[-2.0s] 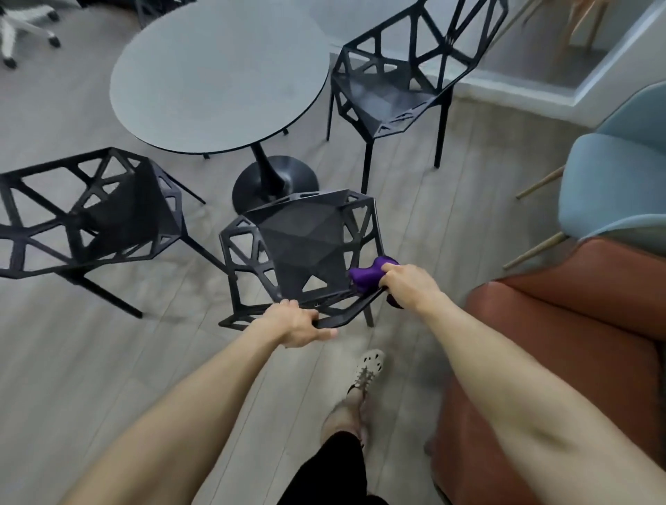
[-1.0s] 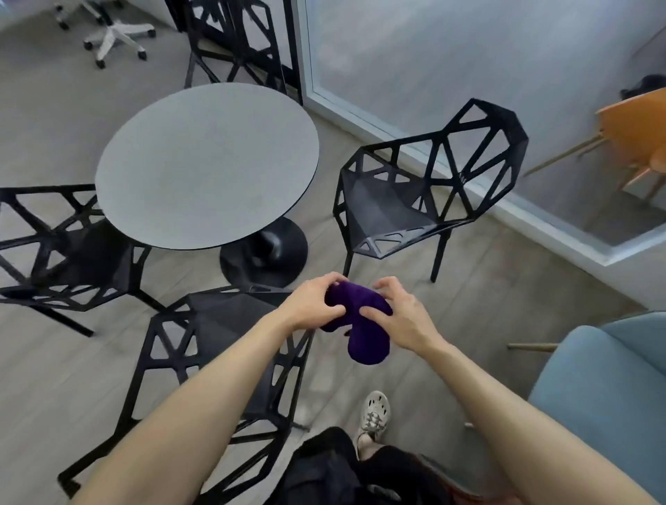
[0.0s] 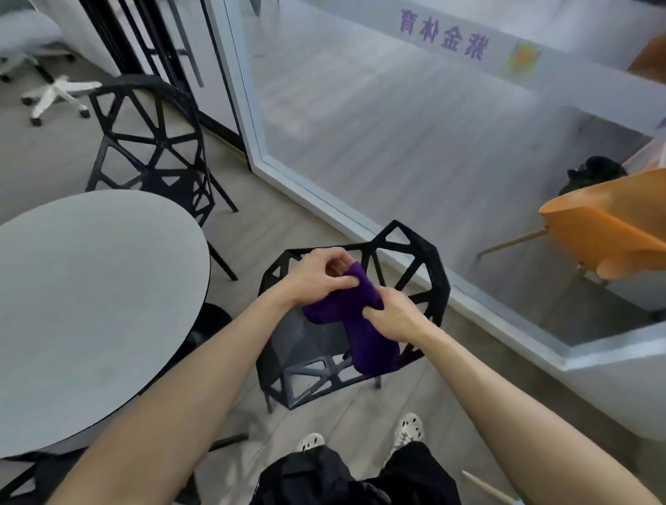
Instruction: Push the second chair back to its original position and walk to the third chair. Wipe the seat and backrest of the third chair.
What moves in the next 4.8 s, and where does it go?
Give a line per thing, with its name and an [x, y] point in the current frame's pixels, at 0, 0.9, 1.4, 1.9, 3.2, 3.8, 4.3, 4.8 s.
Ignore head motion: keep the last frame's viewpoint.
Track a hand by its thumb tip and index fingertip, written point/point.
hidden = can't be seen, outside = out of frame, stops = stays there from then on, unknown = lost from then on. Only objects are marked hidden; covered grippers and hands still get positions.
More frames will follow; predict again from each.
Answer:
purple cleaning cloth: [356, 318] [424, 210] [404, 221] [391, 275] [431, 315] [431, 332] [415, 287] [412, 295]
left hand: [358, 280]/[357, 272] [372, 325]/[375, 325] [428, 309]/[445, 318] [407, 378]/[418, 372] [405, 416]/[399, 426] [403, 423]/[394, 429] [401, 424]/[394, 429] [400, 421]/[393, 423]
right hand: [364, 311]/[358, 305] [429, 199]/[416, 199] [407, 210]/[395, 214] [404, 267]/[407, 273] [461, 312]/[436, 330] [457, 327]/[436, 342] [432, 278]/[417, 291] [423, 290]/[418, 302]

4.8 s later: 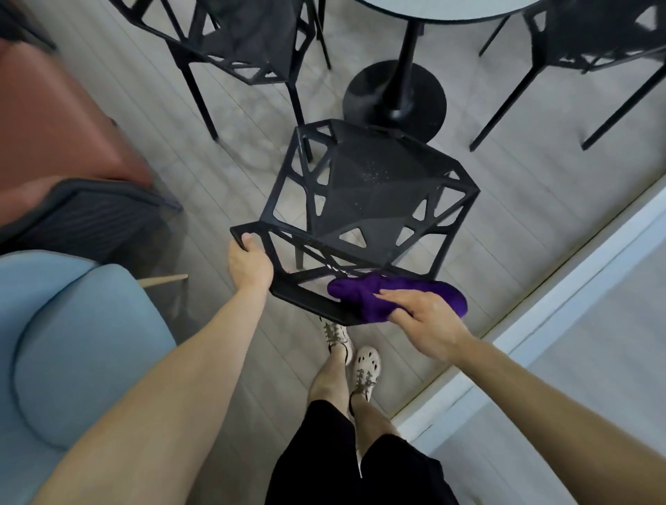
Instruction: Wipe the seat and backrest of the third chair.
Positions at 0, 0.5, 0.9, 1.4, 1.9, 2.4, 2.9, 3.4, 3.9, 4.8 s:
purple cleaning cloth: [385, 294] [323, 231] [348, 217] [252, 200] [262, 225] [298, 230] [297, 236] [303, 237] [284, 254] [320, 258]
left hand: [243, 234]/[249, 236] [205, 180]/[217, 192] [179, 209]/[210, 211] [212, 251]/[202, 247] [213, 252]/[199, 251] [211, 252]/[197, 250] [212, 251]/[197, 247] [210, 251]/[198, 249] [211, 252]/[196, 252] [213, 262]/[223, 255]
right hand: [390, 311]/[374, 301] [333, 219]/[322, 230] [336, 191]/[336, 208] [256, 214]/[258, 216] [261, 244]/[245, 227] [296, 244]/[297, 247] [294, 248]/[295, 248] [297, 246]/[303, 253] [288, 259]/[303, 279] [333, 274]/[326, 280]

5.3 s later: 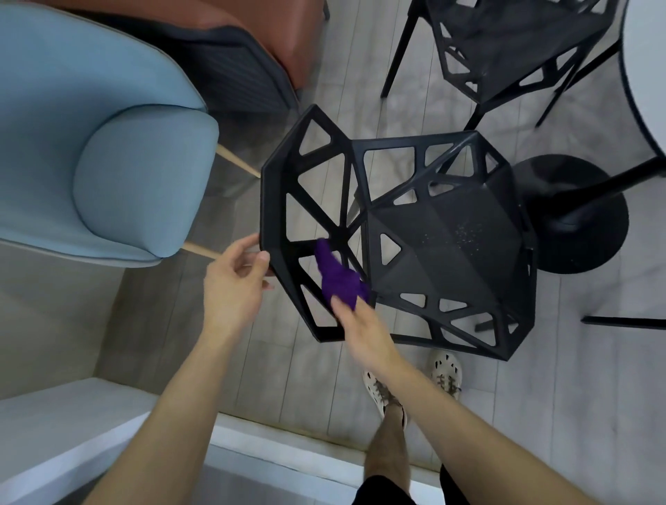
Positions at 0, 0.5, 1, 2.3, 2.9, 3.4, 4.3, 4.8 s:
purple cleaning cloth: [340, 280] [353, 262] [404, 280] [397, 317] [327, 260] [318, 275] [321, 293] [397, 301]
left hand: [261, 252]/[261, 233] [262, 250]/[263, 236] [365, 278]/[371, 239] [392, 285]/[406, 257] [299, 251]/[322, 236] [291, 260]/[310, 245] [294, 254]/[314, 241] [310, 260]/[317, 239]
right hand: [333, 294]/[327, 294] [371, 244]/[373, 238] [407, 298]/[406, 300] [379, 300]/[402, 299] [295, 275]/[301, 279] [298, 294]/[311, 277] [316, 330]/[323, 294] [392, 317]/[379, 326]

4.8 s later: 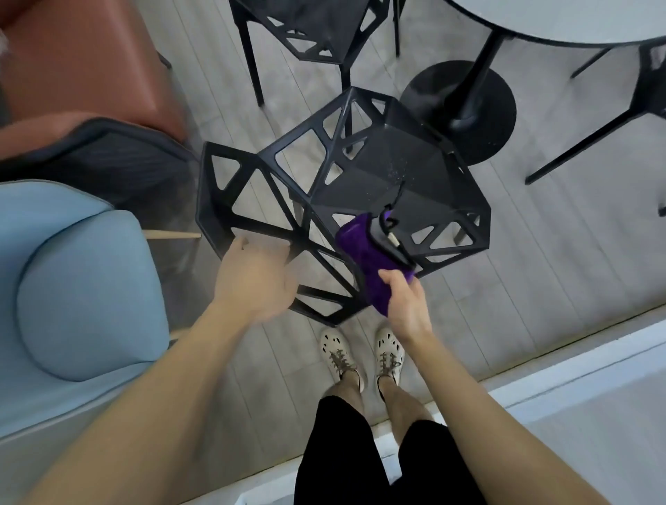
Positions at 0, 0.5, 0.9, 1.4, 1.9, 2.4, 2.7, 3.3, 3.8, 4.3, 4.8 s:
purple cleaning cloth: [375, 255] [323, 251] [344, 273] [339, 271] [310, 208] [255, 149] [245, 149] [276, 146] [285, 171] [318, 221] [314, 212]
left hand: [286, 270]/[281, 250] [286, 274]/[277, 269] [288, 272]/[278, 269] [286, 272]/[278, 269] [197, 196]/[192, 175] [169, 156]/[208, 168] [173, 154]/[209, 176] [223, 182]/[207, 133] [220, 183]/[207, 136] [267, 201]/[255, 168] [267, 229]/[273, 230]
right hand: [380, 270]/[375, 284] [319, 270]/[323, 253] [367, 300]/[358, 299] [356, 276]/[369, 289] [305, 196]/[301, 213] [232, 156]/[239, 173] [224, 154]/[239, 165] [258, 174]/[265, 152] [265, 186]/[272, 181] [294, 225]/[305, 232] [308, 231]/[308, 243]

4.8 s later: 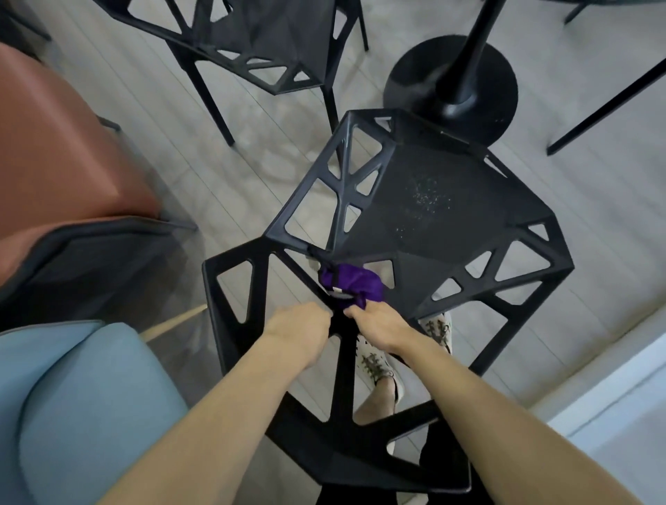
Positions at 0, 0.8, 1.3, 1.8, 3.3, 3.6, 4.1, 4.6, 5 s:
purple cleaning cloth: [352, 283] [378, 305] [393, 306] [363, 306] [486, 426] [467, 374] [373, 275] [341, 247] [303, 228]
left hand: [307, 333]/[311, 327] [309, 334]/[317, 327] [311, 333]/[318, 329] [278, 323]/[264, 301] [250, 363]/[204, 345] [238, 378]/[215, 350] [227, 223]/[238, 214] [258, 260]/[280, 250] [257, 259]/[281, 240]
right hand: [351, 307]/[357, 326] [392, 333]/[379, 333] [408, 325]/[412, 319] [348, 330]/[343, 335] [500, 407]/[508, 425] [473, 342]/[454, 329] [377, 250]/[367, 264] [314, 236]/[324, 257] [285, 233]/[291, 262]

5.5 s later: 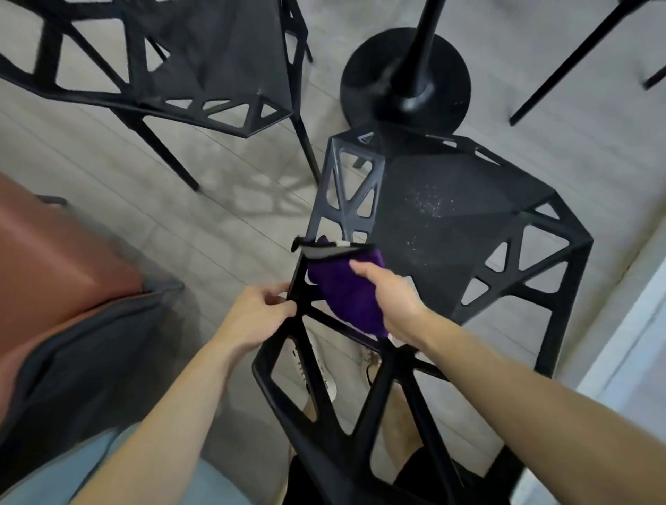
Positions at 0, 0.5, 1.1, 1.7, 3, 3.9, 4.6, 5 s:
purple cleaning cloth: [346, 283] [338, 181] [335, 213] [338, 195] [381, 100] [368, 216] [364, 270] [401, 201]
left hand: [289, 310]/[308, 293] [294, 270]/[306, 269] [292, 271]/[308, 275] [292, 274]/[295, 272] [312, 188]/[318, 177] [311, 194]/[315, 175] [311, 191]/[314, 173] [316, 175]/[321, 178]
right hand: [347, 266]/[341, 277] [308, 214]/[322, 183] [322, 216]/[325, 207] [313, 208]/[313, 221] [358, 149]/[358, 120] [364, 274]/[352, 222] [372, 315]/[349, 287] [400, 186]/[402, 187]

